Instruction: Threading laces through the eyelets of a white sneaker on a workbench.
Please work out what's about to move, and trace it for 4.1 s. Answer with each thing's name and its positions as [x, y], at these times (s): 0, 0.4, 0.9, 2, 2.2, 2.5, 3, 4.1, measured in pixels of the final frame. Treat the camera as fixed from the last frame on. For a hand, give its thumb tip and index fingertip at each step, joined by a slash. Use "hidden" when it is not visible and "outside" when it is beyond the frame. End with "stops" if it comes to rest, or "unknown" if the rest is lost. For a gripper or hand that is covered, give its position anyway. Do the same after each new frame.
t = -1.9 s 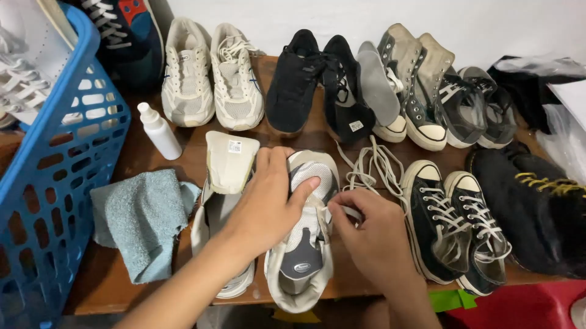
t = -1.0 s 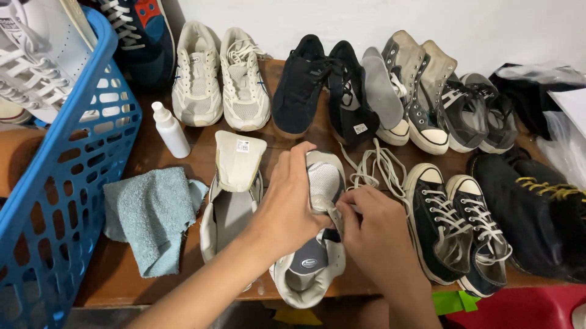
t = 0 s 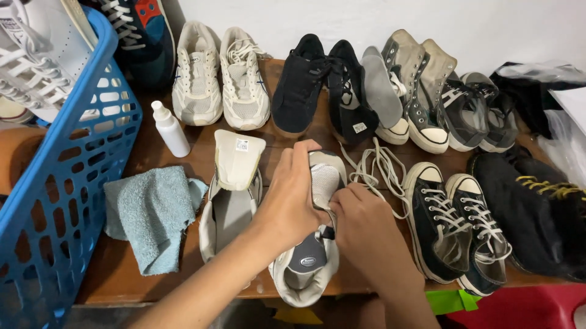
white and grey sneaker: [309, 233] [301, 224] [302, 224] [308, 232] [309, 233] [308, 232] [297, 218] [297, 225]
white shoelace: [371, 174] [379, 171] [386, 166] [375, 170] [374, 170] [371, 169] [375, 171] [373, 182]
left hand: [318, 215]/[320, 154] [310, 209]/[317, 145] [307, 212]/[317, 148] [324, 216]/[333, 155] [325, 216]/[338, 159] [328, 214]/[338, 159] [310, 195]/[310, 139] [298, 190]/[295, 158]
right hand: [336, 205]/[334, 212] [323, 189]/[319, 186] [332, 194]/[346, 188] [337, 208]/[380, 218] [340, 208]/[379, 221] [335, 208]/[375, 219] [317, 184]/[320, 177] [306, 186]/[310, 172]

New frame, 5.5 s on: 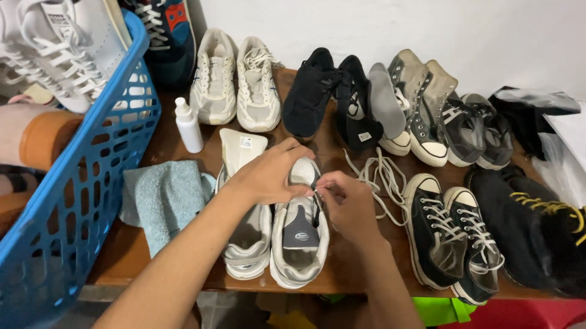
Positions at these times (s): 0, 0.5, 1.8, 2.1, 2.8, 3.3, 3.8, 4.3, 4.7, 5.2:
left hand: [311, 190]/[314, 159] [310, 195]/[312, 161] [307, 194]/[311, 164] [308, 194]/[313, 164] [310, 195]/[314, 166] [310, 197]/[316, 165] [306, 190]/[311, 186] [304, 194]/[306, 192] [305, 193]/[303, 191] [302, 191]/[301, 194]
right hand: [319, 188]/[318, 185] [313, 190]/[331, 197] [323, 205]/[333, 195] [325, 208]/[341, 199] [323, 207]/[343, 197] [324, 207]/[348, 200] [320, 195]/[319, 182] [315, 188]/[313, 182] [313, 185]/[312, 184] [310, 190]/[315, 192]

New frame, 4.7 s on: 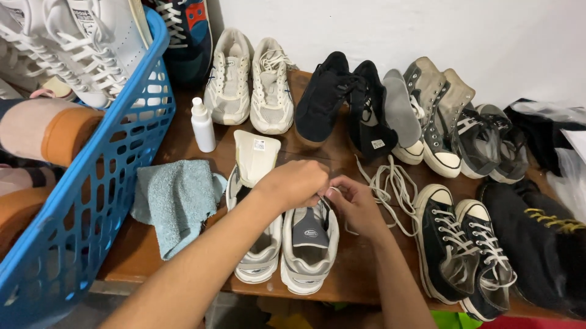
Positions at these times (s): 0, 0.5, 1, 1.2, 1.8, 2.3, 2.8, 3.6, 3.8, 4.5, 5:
white shoelace: [385, 189] [383, 190] [389, 191] [388, 191] [390, 191] [403, 193] [389, 192] [384, 191] [384, 192] [398, 190] [406, 182]
left hand: [317, 199]/[315, 196] [314, 196]/[313, 199] [320, 198]/[318, 193] [317, 198]/[317, 190] [316, 195]/[316, 191] [315, 196]/[316, 190] [320, 199]/[315, 195] [320, 196]/[315, 197] [322, 199]/[314, 198] [305, 207]/[287, 199] [355, 190]/[358, 201]
right hand: [325, 191]/[324, 189] [322, 196]/[326, 198] [325, 196]/[327, 188] [326, 196]/[328, 188] [332, 194]/[332, 193] [353, 181]/[355, 175] [327, 195]/[327, 190] [325, 193]/[325, 193] [326, 193]/[326, 194] [348, 180]/[351, 180] [357, 204]/[375, 202]

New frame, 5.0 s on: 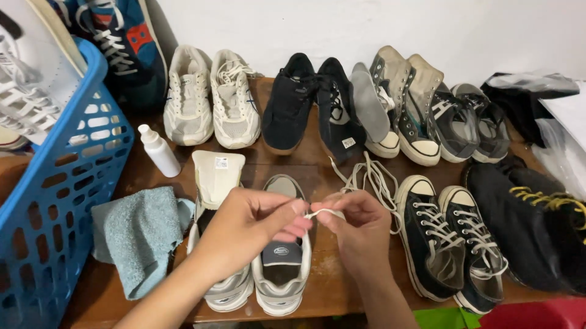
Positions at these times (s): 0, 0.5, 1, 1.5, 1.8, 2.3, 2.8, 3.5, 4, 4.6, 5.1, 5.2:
white and grey sneaker: [282, 245] [282, 245] [282, 245] [282, 245] [291, 244] [290, 243] [288, 232] [290, 235] [289, 236] [289, 236] [285, 240] [279, 241]
white shoelace: [363, 186] [359, 191] [354, 192] [363, 188] [361, 198] [362, 198] [371, 199] [351, 191] [346, 191] [356, 197] stops
left hand: [305, 205]/[315, 214] [312, 244]/[319, 236] [311, 242]/[312, 225] [272, 237]/[248, 230] [288, 224]/[269, 219] [297, 220]/[273, 230] [296, 241]/[267, 167] [296, 247]/[271, 176] [301, 249]/[272, 175] [296, 226]/[260, 170] [283, 210]/[271, 204] [271, 207]/[256, 206]
right hand: [318, 215]/[334, 213] [329, 234]/[348, 236] [319, 231]/[336, 231] [323, 192]/[316, 189] [305, 210]/[305, 205] [307, 210]/[309, 208] [306, 207]/[305, 204] [301, 217]/[302, 213] [308, 220]/[300, 219] [280, 200]/[277, 196] [279, 196]/[272, 193] [275, 199]/[269, 194]

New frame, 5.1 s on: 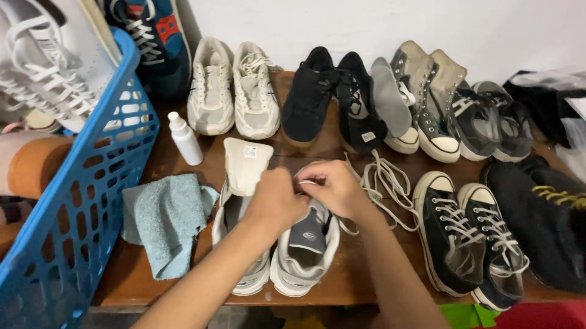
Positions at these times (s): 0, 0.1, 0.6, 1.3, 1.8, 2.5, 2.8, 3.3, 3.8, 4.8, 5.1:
left hand: [305, 198]/[292, 193] [294, 196]/[278, 194] [287, 193]/[281, 203] [287, 194]/[289, 198] [290, 194]/[284, 194] [294, 204]/[290, 205] [291, 218]/[297, 205] [293, 209]/[283, 212] [291, 212]/[289, 213] [285, 196]/[280, 202] [287, 196]/[284, 201]
right hand: [301, 185]/[295, 182] [297, 187]/[292, 183] [295, 185]/[299, 185] [298, 181]/[296, 184] [295, 184]/[297, 181] [296, 188]/[289, 184] [296, 192]/[291, 185] [291, 192]/[286, 183] [295, 190]/[300, 178] [294, 186]/[289, 189] [296, 186]/[292, 185]

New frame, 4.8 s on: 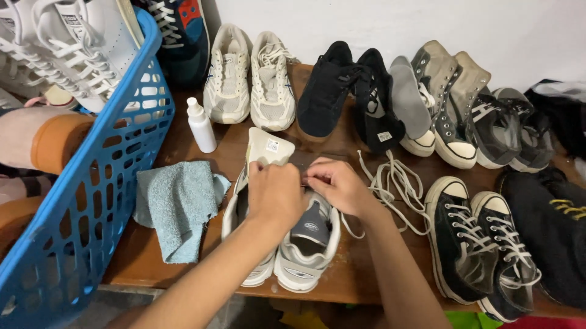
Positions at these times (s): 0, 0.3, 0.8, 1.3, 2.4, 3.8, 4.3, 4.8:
white and grey sneaker: [308, 225] [309, 224] [309, 223] [311, 223] [305, 228] [300, 236] [302, 233] [304, 229]
left hand: [299, 189]/[293, 194] [301, 189]/[297, 193] [304, 184]/[294, 196] [303, 185]/[296, 196] [296, 190]/[296, 196] [288, 195]/[297, 193] [297, 193]/[297, 190] [297, 189]/[287, 195]
right hand: [308, 179]/[303, 183] [310, 179]/[306, 178] [308, 178]/[304, 184] [309, 180]/[306, 186] [312, 196]/[313, 192] [305, 194]/[315, 200] [314, 194]/[319, 199] [319, 202]/[318, 201]

